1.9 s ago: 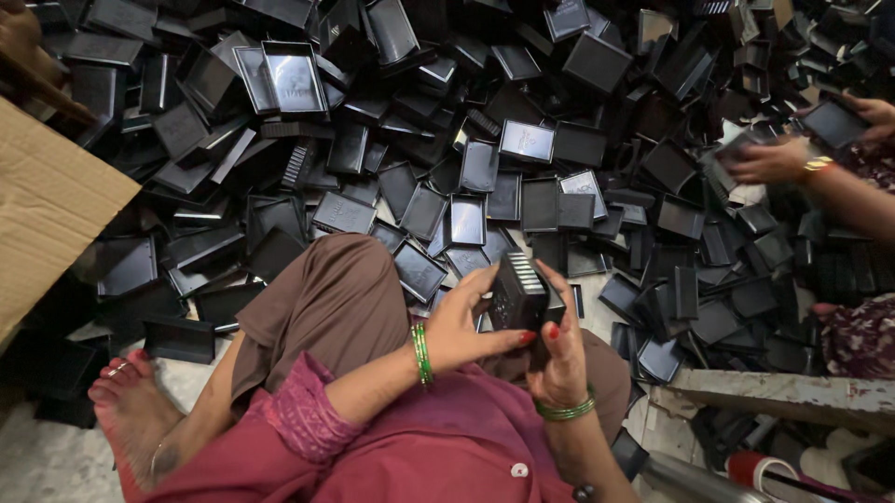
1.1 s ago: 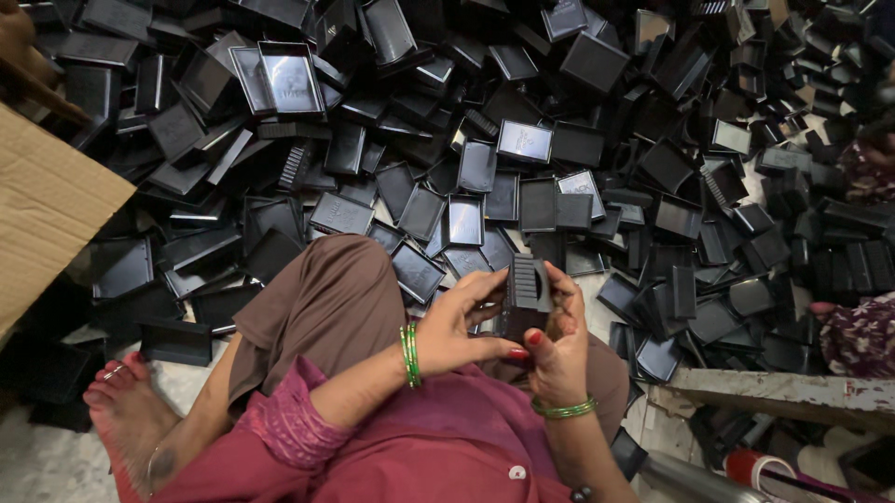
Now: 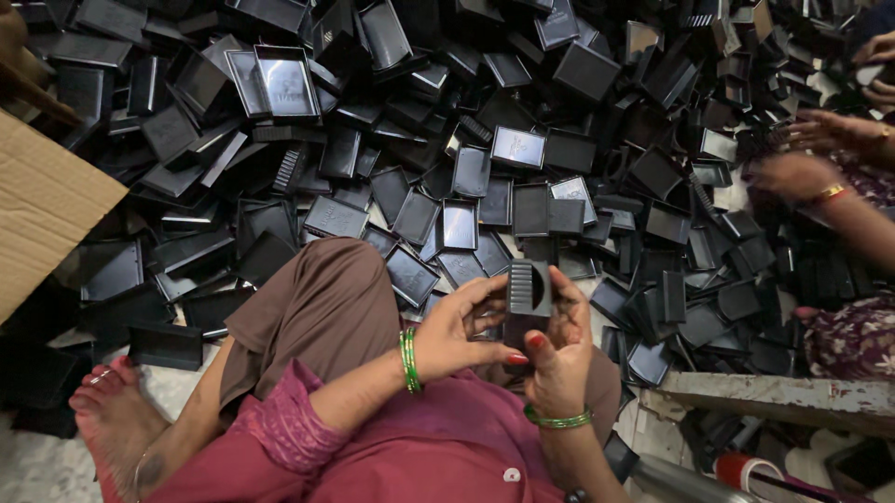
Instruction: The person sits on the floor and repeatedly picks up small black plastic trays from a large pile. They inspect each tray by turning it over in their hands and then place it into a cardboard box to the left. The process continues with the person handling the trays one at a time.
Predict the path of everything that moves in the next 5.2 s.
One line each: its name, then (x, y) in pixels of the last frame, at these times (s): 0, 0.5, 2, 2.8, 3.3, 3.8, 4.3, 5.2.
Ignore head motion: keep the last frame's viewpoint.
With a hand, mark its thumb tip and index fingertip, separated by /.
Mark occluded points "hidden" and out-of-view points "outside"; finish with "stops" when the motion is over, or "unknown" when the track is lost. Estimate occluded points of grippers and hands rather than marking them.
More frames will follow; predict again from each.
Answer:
black plastic case with ribbed edge: (527, 302) (521, 302) (525, 292) (539, 281) outside hidden hidden hidden
left hand: (511, 358)/(516, 278) (515, 358)/(511, 272) (523, 336)/(506, 267) (535, 313)/(514, 299) (65, 119)/(42, 162) (102, 81)/(85, 88) (526, 254)/(526, 243) (548, 238)/(575, 250)
right hand: (539, 341)/(555, 272) (536, 348)/(539, 268) (496, 318)/(557, 254) (554, 282)/(551, 275) (529, 307)/(553, 284) (544, 296)/(549, 282) (588, 272)/(594, 273) (574, 324)/(569, 319)

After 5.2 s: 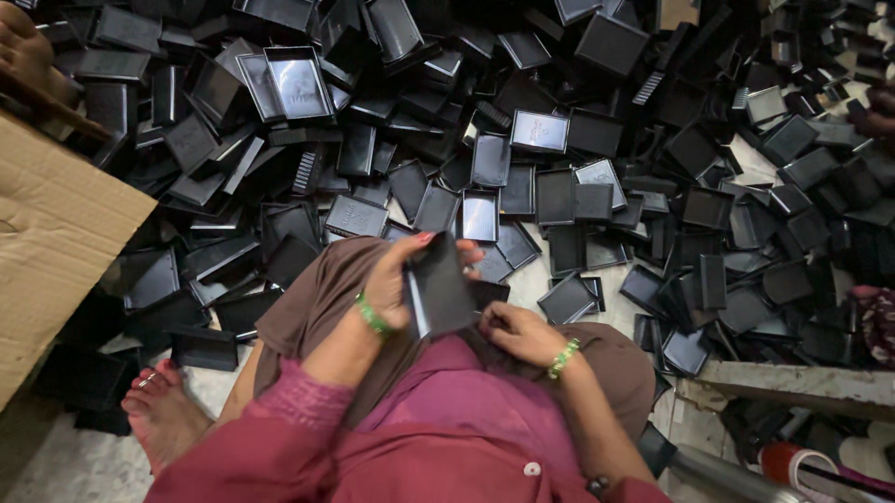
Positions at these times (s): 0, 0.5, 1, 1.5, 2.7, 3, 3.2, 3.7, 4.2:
black plastic tray: (439, 286) (429, 327) (429, 292) (417, 276) (451, 265) (470, 274) (472, 275) (479, 277) (480, 277)
black plastic tray lid: (566, 299) (563, 293) (428, 290) (412, 277) (450, 263) (465, 273) (467, 275) (477, 276) (478, 277)
left hand: (422, 239)/(458, 253) (402, 262)/(452, 289) (397, 244)/(443, 256) (372, 239)/(425, 244) (450, 257)/(456, 257) (450, 258)/(459, 265) (452, 262)/(459, 270) (480, 293)/(466, 288) (482, 292)/(476, 283)
right hand: (494, 336)/(491, 330) (551, 290)/(546, 286) (426, 295)/(443, 272) (412, 288)/(432, 254) (447, 278)/(463, 238) (486, 256)/(488, 248) (489, 259)/(491, 262) stops

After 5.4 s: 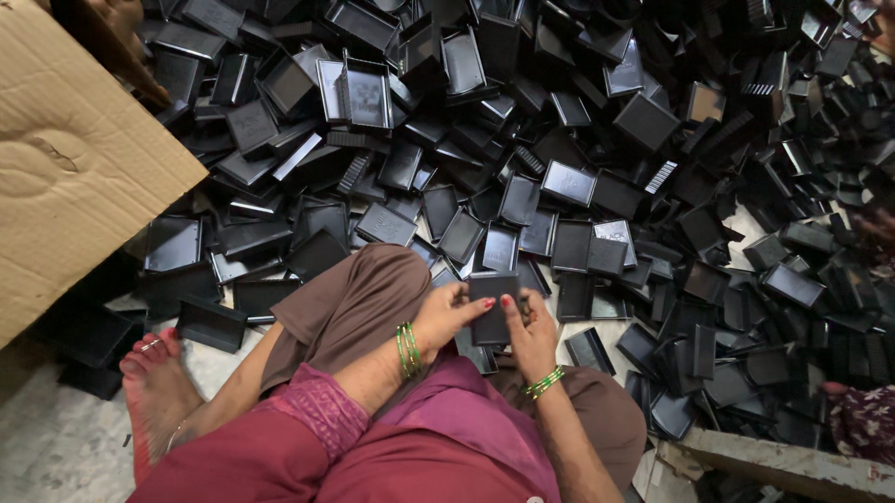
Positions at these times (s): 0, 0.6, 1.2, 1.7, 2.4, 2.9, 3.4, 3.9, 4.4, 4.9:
black plastic tray: (492, 309) (489, 315) (488, 316) (493, 324) (201, 118) hidden hidden hidden hidden hidden
black plastic tray lid: (494, 307) (490, 313) (489, 315) (496, 324) (203, 114) hidden hidden hidden hidden hidden
shallow glossy black tray: (460, 238) (460, 238) (460, 238) (460, 238) (460, 238) (460, 238) (496, 224) (493, 236) (521, 315) (515, 271)
black tray with ribbed edge: hidden hidden hidden hidden hidden hidden hidden (567, 283) (564, 322) (553, 297)
left hand: (487, 303)/(484, 294) (485, 297)/(485, 293) (484, 288)/(485, 293) (488, 286)/(475, 294) (210, 137)/(202, 146) (441, 193)/(428, 189) (520, 239)/(496, 217) (524, 265)/(485, 223) (552, 324)/(547, 306) (536, 298)/(505, 270)
right hand: (506, 299)/(511, 300) (504, 302)/(503, 300) (501, 307)/(501, 300) (519, 299)/(516, 319) (510, 329)/(523, 317) (507, 346)/(539, 312) (527, 323)/(540, 309) (570, 304)/(581, 296) (580, 318)/(567, 313) (559, 317)/(567, 290)

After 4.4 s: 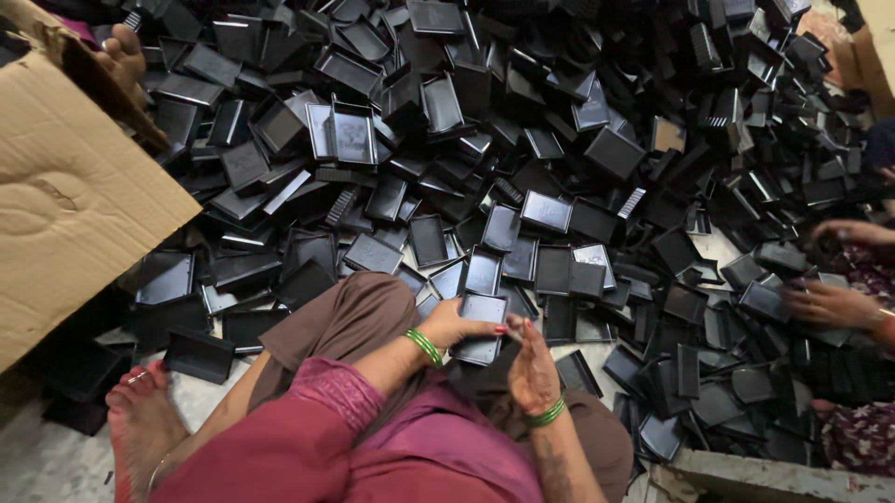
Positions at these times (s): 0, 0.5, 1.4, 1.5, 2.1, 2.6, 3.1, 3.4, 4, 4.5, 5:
shallow glossy black tray: (480, 328) (474, 288) (521, 325) (513, 326) (518, 329) (526, 323) (511, 342) (511, 342) (525, 352) (527, 347) (533, 349)
black tray with ribbed edge: (515, 330) (507, 307) (525, 325) (517, 327) (522, 329) (531, 321) (516, 345) (515, 344) (535, 347) (541, 346) (547, 351)
left hand: (497, 329)/(496, 313) (489, 308)/(459, 282) (529, 286)/(546, 297) (525, 286)/(546, 297) (523, 299)/(543, 304) (520, 298)/(544, 320) (524, 308)/(508, 318) (506, 292)/(499, 324) (534, 323)/(525, 329) (535, 371)/(534, 326) (538, 373)/(537, 326)
right hand: (530, 325)/(517, 321) (512, 326)/(522, 300) (502, 356)/(537, 291) (489, 351)/(530, 288) (494, 352)/(533, 288) (522, 349)/(549, 288) (525, 359)/(527, 337) (533, 349)/(527, 331) (526, 358)/(542, 325) (533, 381)/(545, 327) (538, 383)/(555, 332)

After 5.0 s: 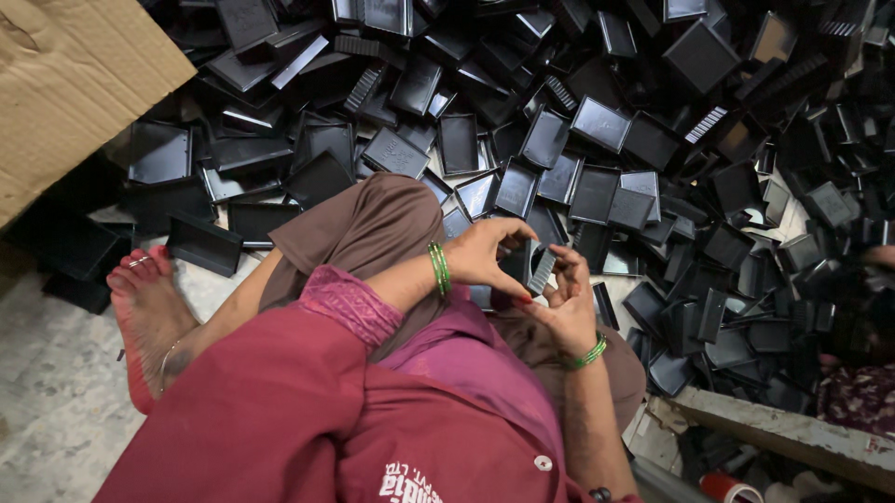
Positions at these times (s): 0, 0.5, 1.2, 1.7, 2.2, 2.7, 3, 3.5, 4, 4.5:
shallow glossy black tray: (523, 267) (518, 269) (504, 272) (508, 289) (508, 328) (425, 437) outside outside outside (378, 452)
black tray with ribbed edge: (540, 270) (532, 274) (518, 274) (523, 290) (524, 327) (440, 438) outside outside outside (395, 450)
left hand: (524, 296)/(533, 239) (517, 299)/(531, 248) (502, 305)/(514, 250) (497, 332)/(518, 266) (467, 402)/(487, 317) outside/(404, 421) outside outside outside/(385, 474) outside/(368, 412)
right hand: (523, 307)/(554, 248) (515, 309)/(545, 252) (505, 310)/(529, 254) (506, 327)/(531, 258) (544, 281)/(528, 280) (450, 465)/(458, 371) outside/(398, 481) outside/(408, 494) outside/(410, 470) outside/(414, 442)

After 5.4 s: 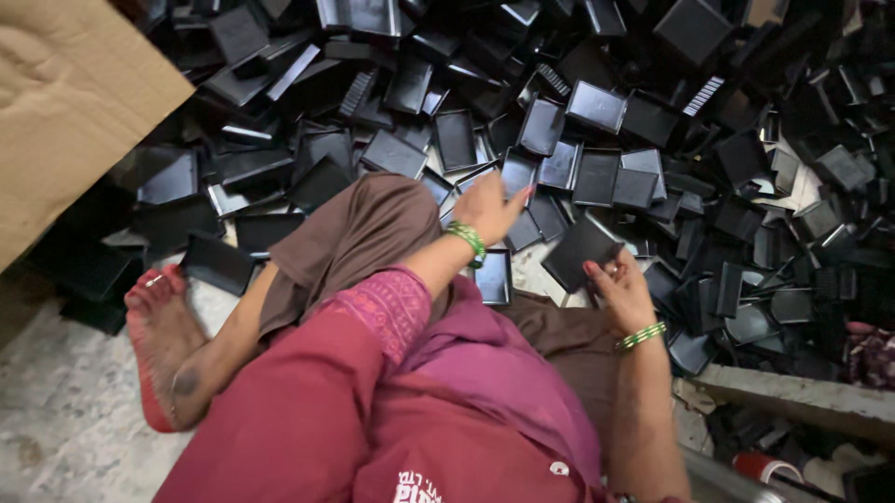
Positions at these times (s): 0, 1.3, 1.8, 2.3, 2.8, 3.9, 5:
black tray with ribbed edge: (582, 253) (569, 147) (608, 188) (622, 215) (553, 207) (585, 198) (521, 267)
black tray with embossed logo: hidden (486, 128) (431, 134) (461, 133) stops
small black plastic tray: hidden hidden (478, 209) (501, 197) (523, 185) hidden hidden
shiny black plastic tray: hidden hidden (501, 154) (501, 154) (501, 154) (501, 154) (534, 131)
left hand: (529, 193)/(499, 194) (505, 127)/(474, 95) (493, 136)/(470, 83) (491, 214)/(487, 205) (526, 174)/(528, 170) (499, 257)/(499, 215) (525, 112)/(545, 130)
right hand: (584, 262)/(596, 252) (566, 165)/(585, 149) (654, 187)/(631, 166) (668, 200)/(628, 185) (582, 180)/(551, 177) (619, 176)/(590, 167) (508, 253)/(500, 245)

